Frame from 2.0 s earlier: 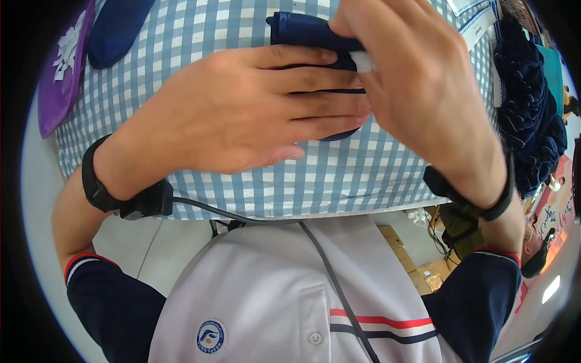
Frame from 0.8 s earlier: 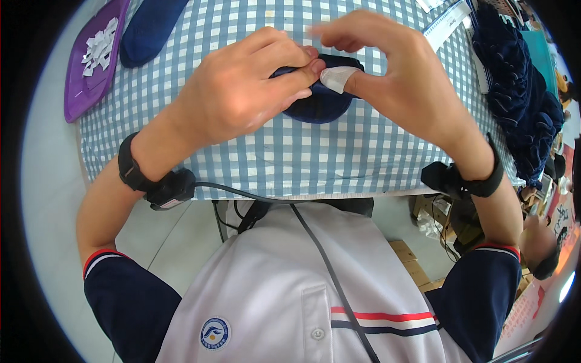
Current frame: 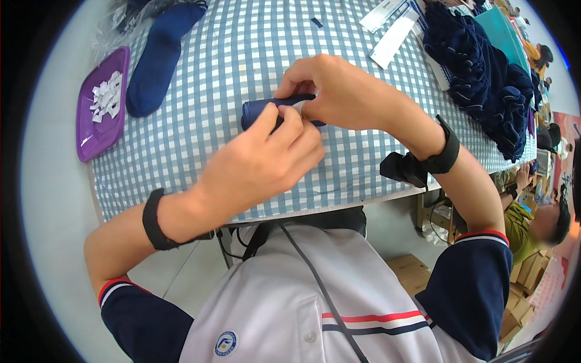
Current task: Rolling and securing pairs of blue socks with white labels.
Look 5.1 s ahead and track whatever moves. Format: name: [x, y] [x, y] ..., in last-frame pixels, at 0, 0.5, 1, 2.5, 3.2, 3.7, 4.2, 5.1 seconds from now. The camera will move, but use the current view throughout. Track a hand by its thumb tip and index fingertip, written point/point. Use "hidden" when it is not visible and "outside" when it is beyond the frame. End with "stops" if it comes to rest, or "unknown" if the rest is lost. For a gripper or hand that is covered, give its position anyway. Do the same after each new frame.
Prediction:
rolled navy sock bundle: [277, 113] [282, 110] [289, 112] [284, 131] [299, 133] [374, 293] [312, 232] [366, 242]
white paper label with blue trim: [393, 39] [393, 39] [393, 39] [393, 39] [393, 39] [393, 39] [387, 5] [291, 135]
white paper label with blue trim: hidden hidden hidden [403, 13] [404, 47] [450, 44] [437, 52] [437, 52]
left hand: [287, 144]/[298, 133] [279, 130]/[288, 128] [276, 121]/[287, 91] [266, 127]/[289, 105] [303, 137]/[303, 102] [361, 296]/[369, 246] [327, 279]/[289, 184] [366, 252]/[362, 191]
right hand: [302, 108]/[286, 96] [302, 104]/[285, 91] [302, 114]/[283, 100] [411, 26]/[410, 17] [407, 37]/[402, 24] [443, 46]/[446, 46] [369, 25]/[367, 7] [383, 143]/[354, 106]

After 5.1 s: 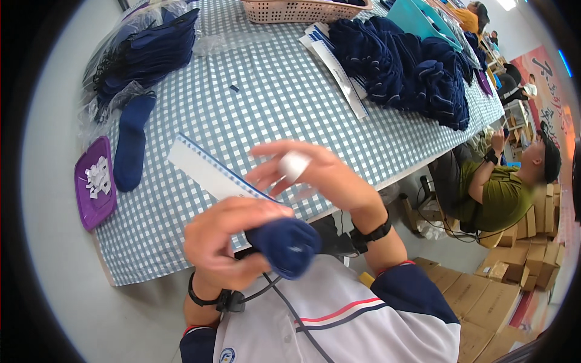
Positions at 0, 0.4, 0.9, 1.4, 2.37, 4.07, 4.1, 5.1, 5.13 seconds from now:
rolled navy sock bundle: [283, 244] [309, 241] [280, 206] [255, 164] [289, 143] [290, 127] [290, 129] [305, 141] [306, 141]
white paper label with blue trim: [231, 183] [251, 198] [269, 101] [239, 189] [260, 161] [263, 158] [261, 160] [234, 171] [238, 169]
left hand: [289, 253]/[264, 207] [308, 244]/[306, 215] [286, 229]/[275, 185] [219, 178]/[250, 149] [271, 168]/[264, 141] [259, 168]/[251, 129] [260, 171]/[254, 136] [268, 160]/[256, 144] [266, 159]/[254, 143]
right hand: [286, 168]/[261, 148] [279, 192]/[259, 192] [307, 111]/[299, 98] [274, 167]/[264, 121] [278, 162]/[285, 117] [295, 152]/[283, 98] [299, 154]/[282, 98] [319, 147]/[296, 119] [320, 146]/[299, 117]

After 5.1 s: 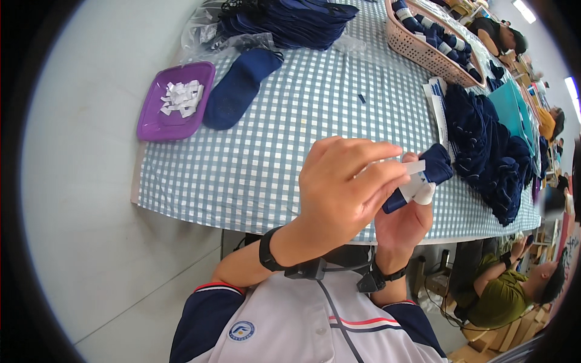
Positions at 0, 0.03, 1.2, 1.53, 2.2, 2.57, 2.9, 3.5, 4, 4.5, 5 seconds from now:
rolled navy sock bundle: [418, 178] [417, 178] [408, 171] [413, 169] [453, 50] hidden hidden hidden hidden hidden hidden
white paper label with blue trim: [413, 183] [413, 182] [399, 177] [406, 173] hidden hidden hidden hidden hidden hidden hidden
white paper label with blue trim: [439, 118] [439, 118] [439, 118] [439, 118] [439, 118] [439, 118] [453, 123] [494, 177] [440, 168] [450, 166] [458, 167]
white paper label with blue trim: hidden hidden hidden hidden hidden hidden hidden hidden [381, 196] [390, 200] [398, 204]
small white adhesive backing strip: [414, 167] [413, 164] [393, 221] [399, 218] hidden hidden hidden hidden hidden hidden hidden
left hand: [394, 179]/[402, 165] [392, 178]/[401, 163] [383, 202]/[379, 204] [388, 204]/[385, 205] [221, 245]/[255, 215] outside outside [414, 171]/[409, 165] [410, 171]/[401, 166] [422, 169]/[416, 167] [434, 179]/[428, 175]
right hand: [428, 189]/[417, 157] [428, 188]/[418, 156] [402, 188]/[405, 145] [416, 184]/[411, 144] [473, 56]/[477, 55] [444, 116]/[448, 100] [448, 107]/[448, 94] [462, 110]/[458, 88] [433, 149]/[423, 137] [430, 155]/[424, 153] [442, 169]/[439, 164]

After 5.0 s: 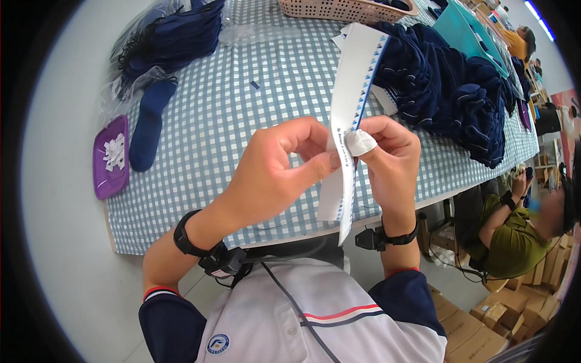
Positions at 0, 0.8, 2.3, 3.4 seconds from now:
white paper label with blue trim: [347, 132] [359, 153] hidden [335, 104]
white paper label with blue trim: [331, 186] [317, 46] [317, 46] hidden
flat blue oval fabric piece: [149, 123] [149, 123] [159, 122] [109, 155]
left hand: [336, 153]/[334, 149] [289, 143]/[299, 114] [255, 169]/[261, 168] [248, 180]/[253, 175]
right hand: [350, 135]/[347, 129] [367, 209]/[356, 168] [183, 82]/[191, 83] [152, 108]/[155, 83]

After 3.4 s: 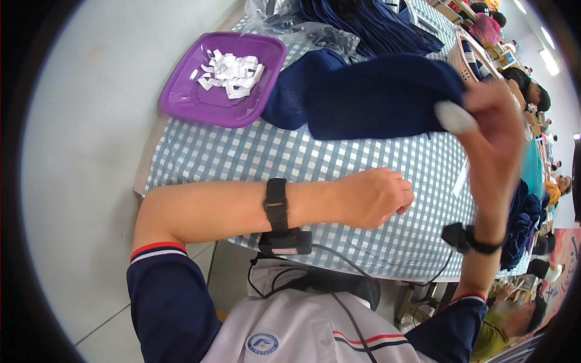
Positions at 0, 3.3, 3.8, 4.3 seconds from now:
flat blue oval fabric piece: [386, 98] [488, 259] stops

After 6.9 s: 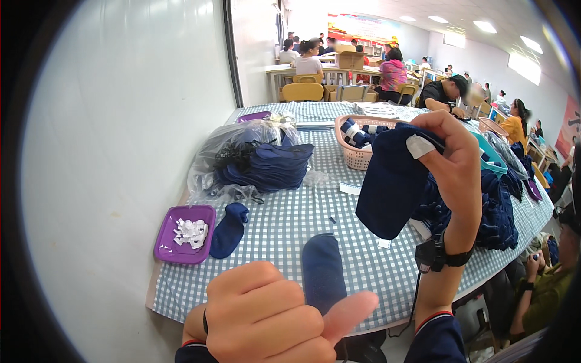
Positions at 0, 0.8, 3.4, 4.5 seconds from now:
folded dark navy socks: [396, 180] [398, 180] [398, 182] [386, 197]
left hand: [371, 303]/[290, 339] [377, 291]/[325, 329] outside/[348, 361] [368, 320]/[363, 296]
right hand: [412, 142]/[412, 126] [410, 143]/[409, 128] [407, 151]/[404, 132] [398, 176]/[391, 153]

